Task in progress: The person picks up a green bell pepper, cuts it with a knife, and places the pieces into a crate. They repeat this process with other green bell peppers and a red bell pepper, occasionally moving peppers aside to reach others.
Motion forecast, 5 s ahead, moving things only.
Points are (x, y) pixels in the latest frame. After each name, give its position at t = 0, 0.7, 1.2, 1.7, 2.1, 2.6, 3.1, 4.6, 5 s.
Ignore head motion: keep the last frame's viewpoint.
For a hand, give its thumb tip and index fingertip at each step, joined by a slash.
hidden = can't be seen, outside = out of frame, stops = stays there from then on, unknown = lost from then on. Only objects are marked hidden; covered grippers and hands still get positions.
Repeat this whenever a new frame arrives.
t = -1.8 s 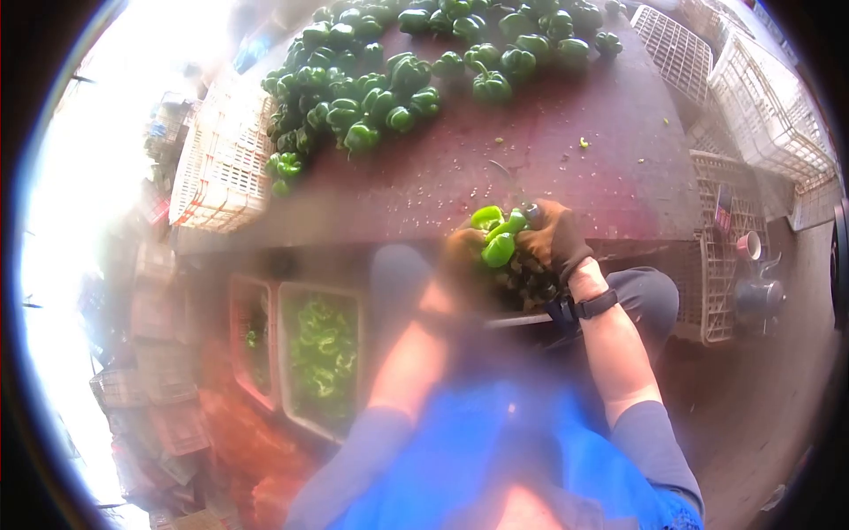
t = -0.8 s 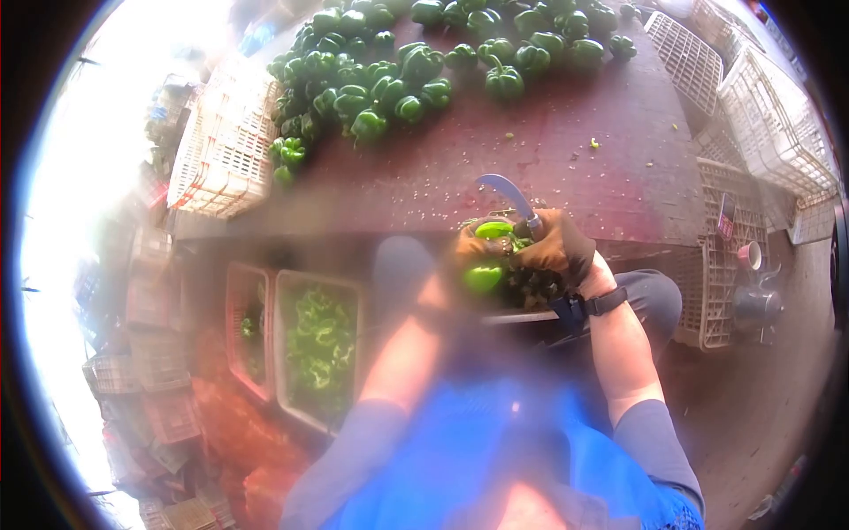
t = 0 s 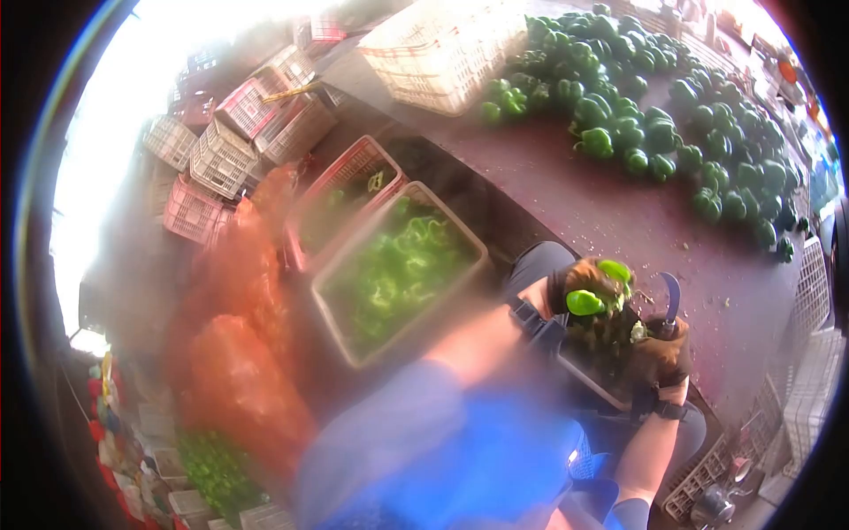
curved knife: (671, 299) (628, 305) (656, 284) (664, 281) (674, 279) (676, 277) (659, 289) (720, 305) (711, 301)
green bell pepper: (596, 142) (596, 142) (601, 142) (604, 154) (610, 160) (663, 271) (667, 253) (690, 298) (690, 309)
left hand: (613, 291)/(628, 277) (421, 154)/(424, 154) (606, 161)/(602, 129) (605, 168)/(605, 143) (615, 176)/(608, 149) (664, 291)/(660, 256) (672, 259)/(658, 245) (685, 286)/(690, 285) (682, 331)/(697, 296)
right hand: (637, 337)/(644, 327) (623, 337)/(627, 332) (652, 309)/(653, 304) (659, 305)/(658, 302) (667, 301)/(665, 297) (671, 297)/(671, 289) (653, 310)/(652, 309) (693, 313)/(691, 305) (693, 315)/(690, 303)

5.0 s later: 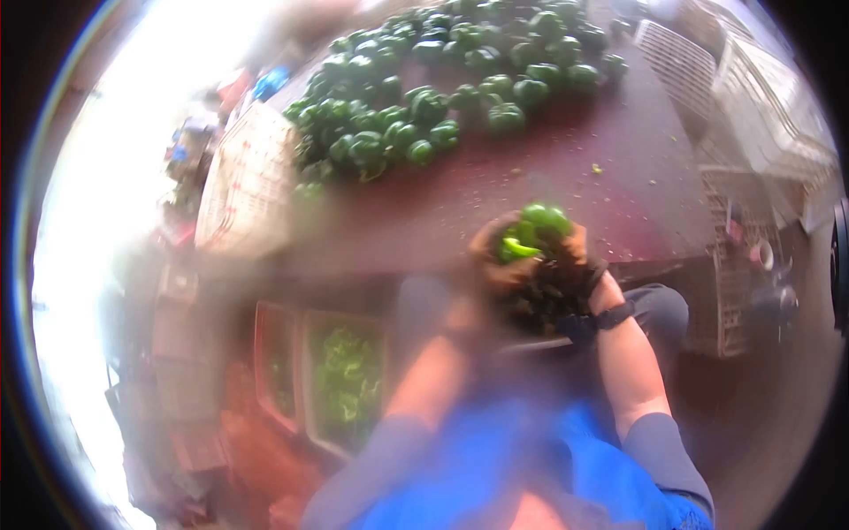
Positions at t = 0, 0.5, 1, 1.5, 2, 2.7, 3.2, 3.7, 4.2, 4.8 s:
curved knife: (552, 201) (534, 212) (514, 244) (519, 227) (503, 247) (512, 244) (518, 215) (515, 210) (519, 242) (529, 215)
green bell pepper: (533, 231) (516, 257) (495, 282) (434, 259) hidden hidden hidden hidden hidden hidden
green bell pepper: (401, 136) (401, 136) (401, 136) (401, 136) (401, 136) (404, 135) (392, 142) (497, 220) (494, 216) (517, 233)
small green bell pepper: (421, 152) (421, 152) (421, 152) (421, 152) (421, 152) (421, 152) (425, 171) (404, 197) stops
left hand: (538, 258)/(524, 218) (513, 270)/(517, 235) (486, 276)/(506, 256) (421, 257)/(436, 242) (249, 335)/(263, 325) (411, 137)/(386, 117) (409, 146)/(376, 132) (510, 233)/(478, 204) (504, 223)/(475, 204) (530, 244)/(512, 220)
right hand: (544, 230)/(538, 221) (531, 260)/(522, 232) (522, 289)/(502, 248) (518, 270)/(514, 257) (509, 287)/(509, 278) (527, 269)/(527, 244) (528, 242)/(533, 218) (528, 228)/(529, 215) (519, 250)/(525, 231) (519, 253)/(523, 218)

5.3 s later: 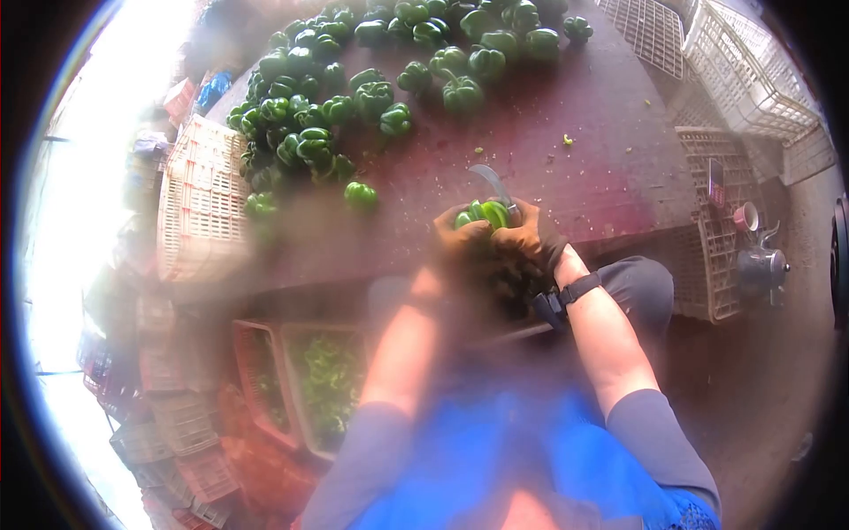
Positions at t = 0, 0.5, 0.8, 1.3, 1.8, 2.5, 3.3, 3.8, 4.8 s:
curved knife: (496, 187) (503, 185) (510, 184) (526, 191) (542, 198) (508, 193) (491, 212) (507, 198) (478, 235)
green bell pepper: (482, 217) (480, 220) (479, 224) (492, 227) (513, 228) (489, 242) (480, 255) (474, 260) (242, 391)
left hand: (486, 224)/(485, 208) (476, 222)/(483, 209) (464, 231)/(466, 208) (503, 254)/(483, 205) (525, 262)/(503, 206) (495, 273)/(496, 229) (471, 279)/(489, 229) (453, 274)/(484, 249) (242, 361)/(255, 345)
right hand: (495, 235)/(490, 208) (502, 232)/(494, 212) (510, 232)/(498, 214) (498, 223)/(494, 216) (511, 218)/(508, 208) (505, 256)/(495, 215) (495, 270)/(477, 235) (497, 247)/(489, 225) (493, 269)/(489, 261)

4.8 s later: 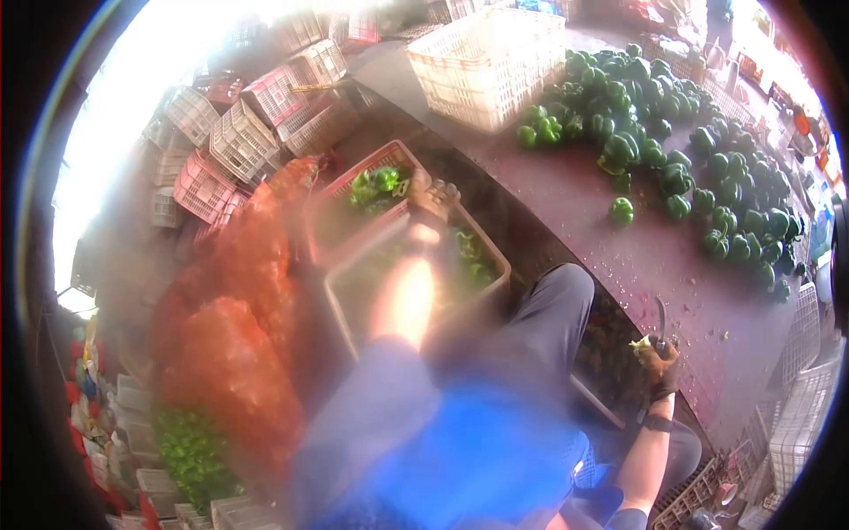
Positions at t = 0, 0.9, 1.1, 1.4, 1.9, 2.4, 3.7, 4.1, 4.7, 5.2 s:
curved knife: (661, 321) (727, 349) (761, 368) (779, 341) (791, 317) stops
large green bell pepper: (776, 224) (776, 224) (776, 224) (776, 224) (776, 224) (776, 224) (788, 219) (806, 217) stops
small stemmed green pepper: (800, 270) (800, 270) (800, 270) (800, 270) (800, 270) (800, 270) (789, 265) (805, 243) stops
lobed green bell pepper: hidden hidden hidden hidden hidden (796, 231) (796, 231) (796, 231) (796, 231) (802, 264)
dark green bell pepper: hidden hidden hidden hidden hidden hidden (778, 217) (776, 224) (773, 235) hidden
dark green bell pepper: hidden hidden hidden hidden hidden hidden (781, 198) (781, 198) (778, 203) (775, 225)
left hand: (417, 173)/(436, 178) (573, 226)/(582, 224) (635, 251)/(640, 248) (687, 272)/(690, 264) (741, 255)/(747, 245) (804, 269)/(815, 266) (776, 276)/(773, 272) (797, 231)/(796, 228) (777, 205)/(778, 209) (773, 235)/(766, 233)
right hand: (644, 347)/(645, 340) (707, 363)/(711, 351) (748, 371)/(748, 368) (769, 347)/(766, 357) (786, 309)/(782, 321) (783, 310)/(786, 318) stops

